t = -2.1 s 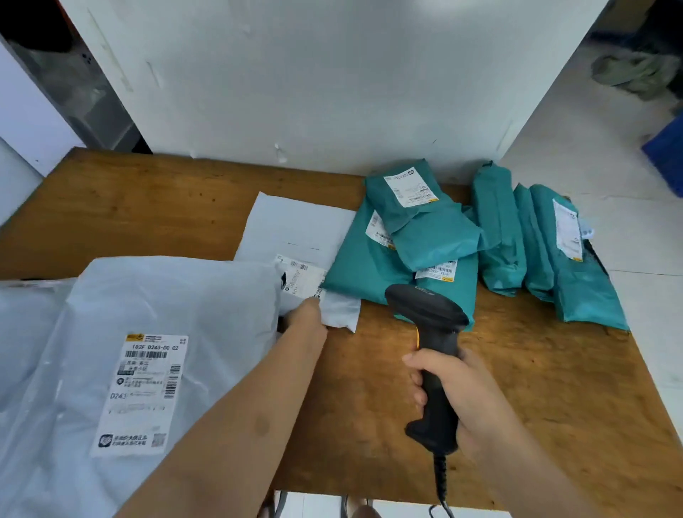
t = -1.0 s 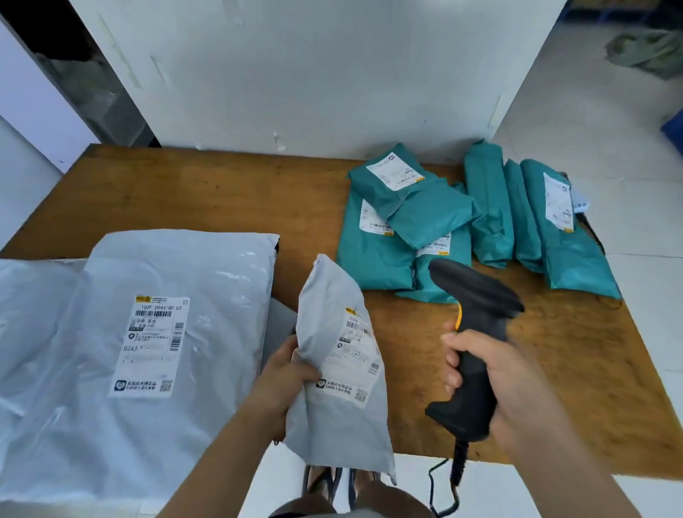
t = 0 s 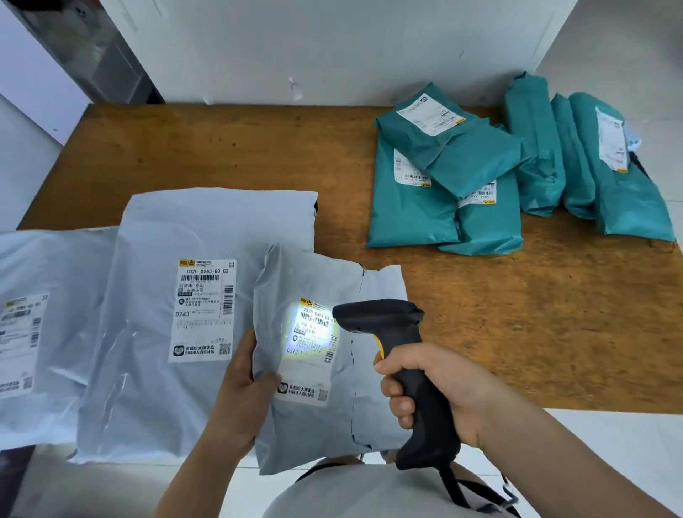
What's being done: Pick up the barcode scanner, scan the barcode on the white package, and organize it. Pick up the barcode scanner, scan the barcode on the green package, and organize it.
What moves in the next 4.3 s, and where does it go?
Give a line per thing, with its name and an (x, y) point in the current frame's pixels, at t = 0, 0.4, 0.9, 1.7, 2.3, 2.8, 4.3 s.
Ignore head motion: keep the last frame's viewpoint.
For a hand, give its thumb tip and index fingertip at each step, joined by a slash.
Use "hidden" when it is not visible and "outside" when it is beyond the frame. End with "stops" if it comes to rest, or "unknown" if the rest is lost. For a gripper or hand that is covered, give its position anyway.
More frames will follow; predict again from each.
black barcode scanner: (408, 368) (403, 361) (403, 364) (404, 369) (403, 373) (411, 351) (657, 229)
white mailer package: (329, 358) (329, 356) (329, 355) (328, 352) (329, 352) (269, 323) (201, 296)
green package with taped fold: (448, 139) (448, 139) (448, 139) (448, 139) (448, 139) (448, 139) (467, 155)
left hand: (280, 383)/(283, 322) (279, 384)/(280, 325) (271, 382)/(281, 324) (277, 377)/(277, 322) (278, 360)/(281, 324) (222, 300)/(230, 280) (470, 177)/(456, 173)
right hand: (374, 375)/(382, 372) (370, 367)/(377, 364) (372, 369)/(380, 366) (371, 375)/(377, 372) (368, 377)/(372, 374) (373, 354)/(383, 357) (609, 238)/(624, 235)

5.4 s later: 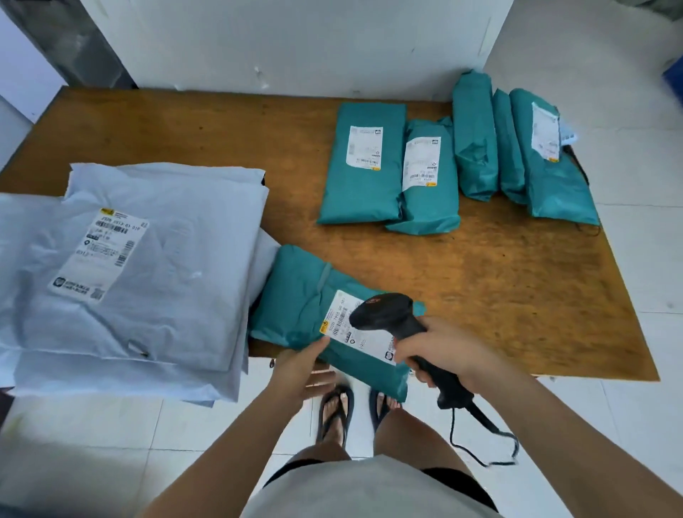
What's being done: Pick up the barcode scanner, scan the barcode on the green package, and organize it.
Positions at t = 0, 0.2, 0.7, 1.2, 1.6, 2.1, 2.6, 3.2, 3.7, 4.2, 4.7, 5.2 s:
black barcode scanner: (414, 342) (410, 346) (419, 337) (444, 299) (465, 289) (501, 239) (523, 244) (621, 213) (518, 303) (476, 357) (461, 351) (461, 345)
green package with taped fold: (333, 317) (338, 314) (338, 314) (366, 318) (328, 290) (334, 287) stops
large flat green package: (364, 163) (364, 163) (364, 163) (364, 163) (364, 163) (364, 163) (362, 140) (427, 172) (395, 324) (392, 326) (390, 318) (391, 315)
left hand: (332, 338)/(326, 353) (320, 342)/(318, 339) (317, 342)/(316, 341) (340, 311)/(342, 304) (311, 274)/(287, 227) (371, 181)/(363, 198) (361, 173)/(357, 188) (325, 172)/(332, 162) (358, 251)/(332, 229) (350, 312)/(344, 325) (355, 306)/(345, 316) (350, 298)/(348, 317)
right hand: (397, 360)/(402, 354) (400, 367)/(402, 358) (408, 360)/(407, 351) (427, 318)/(433, 312) (445, 305)/(453, 303) (470, 247)/(475, 244) (491, 252)/(496, 251) (564, 223)/(568, 214) (483, 317)/(491, 312) (450, 371)/(462, 368) (432, 361)/(443, 359) (432, 355)/(443, 354)

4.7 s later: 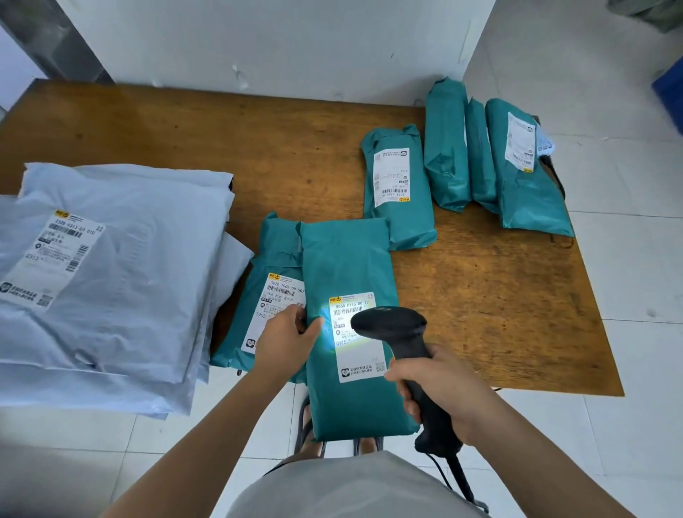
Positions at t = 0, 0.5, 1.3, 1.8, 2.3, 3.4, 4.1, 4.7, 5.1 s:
black barcode scanner: (414, 366) (414, 360) (408, 324) (511, 261) (524, 259) (570, 267) (517, 277) (498, 291) (503, 291)
large flat green package: (353, 328) (353, 326) (278, 286) (281, 279) stops
narrow green package with crumpled end: (398, 188) (398, 188) (398, 188) (397, 184) (393, 238) (447, 300) (422, 289) (413, 293) (415, 293)
left hand: (319, 315)/(309, 325) (313, 307)/(309, 327) (321, 290)/(290, 239) (420, 238)/(425, 193) (386, 332)/(418, 269) (409, 280)/(458, 254) (444, 290)/(386, 243) (413, 287)/(374, 263) (411, 282)/(383, 270)
right hand: (385, 376)/(395, 375) (386, 370)/(396, 369) (380, 333)/(385, 333) (476, 266)/(481, 268) (492, 268)/(497, 269) (531, 275)/(539, 273) (484, 288)/(493, 288) (468, 298)/(477, 300) (474, 302)/(484, 305)

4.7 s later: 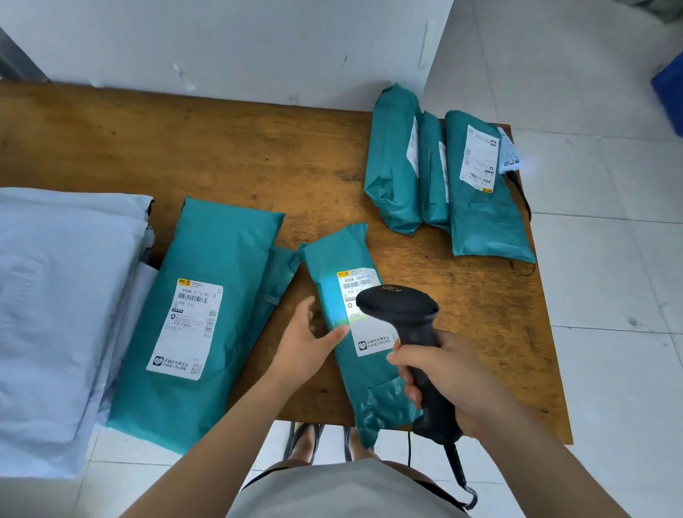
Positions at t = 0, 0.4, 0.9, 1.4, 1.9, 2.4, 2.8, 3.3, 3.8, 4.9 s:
black barcode scanner: (419, 349) (424, 350) (432, 360) (401, 337) (355, 338) (352, 319) (512, 312) (600, 293) (525, 320) (533, 337)
narrow green package with crumpled end: (359, 324) (360, 324) (358, 323) (200, 285) (199, 299) (188, 294) (171, 276) stops
thick green package: (394, 159) (394, 159) (394, 159) (394, 159) (394, 159) (394, 159) (396, 155) (394, 166) (376, 286) (404, 327)
left hand: (347, 326)/(312, 294) (346, 320)/(319, 303) (337, 316)/(328, 327) (140, 276)/(125, 284) (227, 314)/(182, 260) (236, 277)/(203, 212) (416, 196)/(379, 185) (402, 184)/(372, 197) (380, 332)/(343, 329) (355, 303)/(370, 256)
right hand: (386, 356)/(395, 359) (392, 361)/(401, 366) (401, 370)/(409, 375) (365, 349)/(376, 355) (322, 352)/(332, 355) (318, 330)/(326, 331) (467, 310)/(475, 310) (559, 295)/(567, 301) (486, 327)/(505, 339) (488, 337)/(495, 338)

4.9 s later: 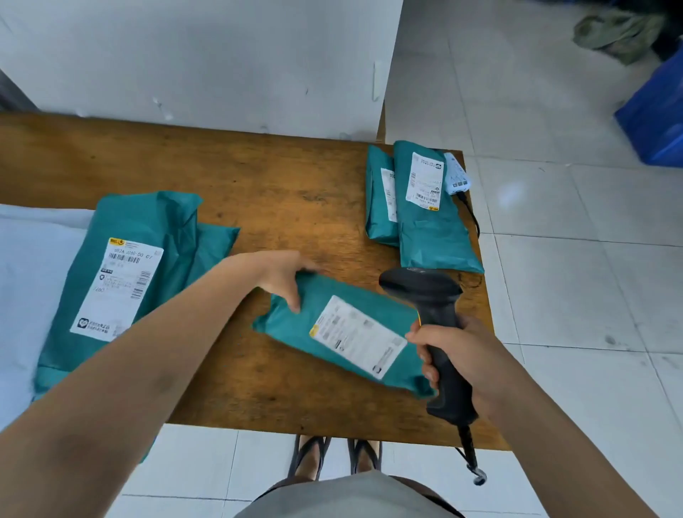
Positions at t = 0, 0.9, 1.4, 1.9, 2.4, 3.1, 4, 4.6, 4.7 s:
black barcode scanner: (441, 333) (437, 336) (396, 339) (393, 343) (396, 337) (482, 286) (453, 306) (460, 365) (445, 365)
thick green package: (347, 333) (346, 329) (338, 328) (335, 328) (258, 315) (275, 319) stops
small flat green package: (382, 195) (382, 195) (382, 195) (382, 195) (382, 195) (377, 195) (316, 277) (355, 355) (356, 355)
left hand: (299, 310)/(319, 268) (341, 303)/(322, 292) (331, 337)/(313, 313) (336, 326)/(308, 315) (264, 316)/(258, 306) (389, 218)/(366, 223) (314, 214)/(313, 217) (350, 276)/(346, 259) (332, 296)/(329, 279)
right hand: (402, 334)/(409, 336) (404, 341)/(407, 343) (362, 342)/(372, 345) (358, 343)/(360, 345) (359, 339)/(367, 341) (445, 281)/(459, 293) (417, 305)/(424, 312) (424, 364)/(437, 372) (412, 365)/(422, 374)

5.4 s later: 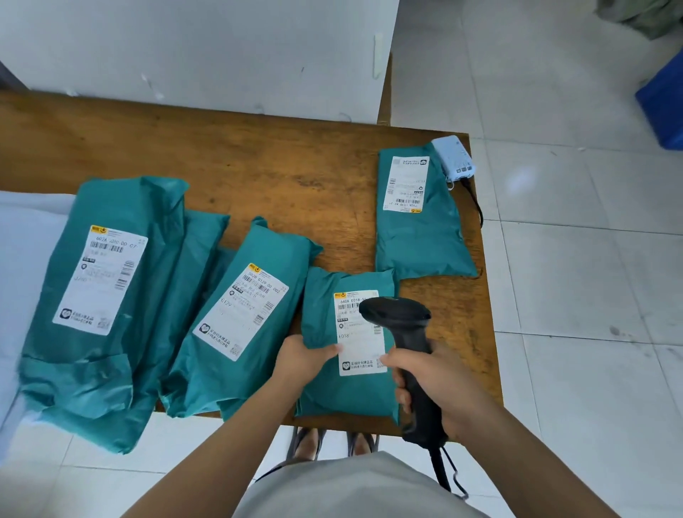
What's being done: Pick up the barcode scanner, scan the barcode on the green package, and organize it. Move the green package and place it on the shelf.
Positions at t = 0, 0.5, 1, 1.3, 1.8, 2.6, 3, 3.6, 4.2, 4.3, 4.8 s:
black barcode scanner: (413, 359) (419, 336) (407, 328) (479, 316) (597, 318) (553, 330) (477, 362) (479, 344) (435, 320) (428, 320) (423, 315)
small flat green package: (348, 342) (272, 292) (233, 296) stops
long tapered green package: (419, 213) (419, 213) (419, 213) (420, 208) (439, 218) (402, 335) (392, 332) (394, 331) (255, 263) (221, 267) (228, 304)
left hand: (339, 345)/(328, 341) (241, 291)/(245, 274) (276, 233)/(265, 196) (400, 250)/(377, 260) (428, 252)/(395, 254) (392, 270)/(387, 238) (355, 329)/(323, 329) (381, 330)/(376, 323) (215, 260)/(222, 224) (189, 256)/(196, 230) (190, 303)/(181, 279)
right hand: (378, 360)/(386, 367) (382, 335)/(394, 340) (368, 326)/(377, 330) (437, 312)/(445, 319) (554, 317)/(566, 325) (513, 334)/(531, 346) (446, 363)/(443, 367) (445, 344)/(451, 347) (411, 326)/(431, 313) (406, 329)/(431, 306) (405, 329)/(431, 316)

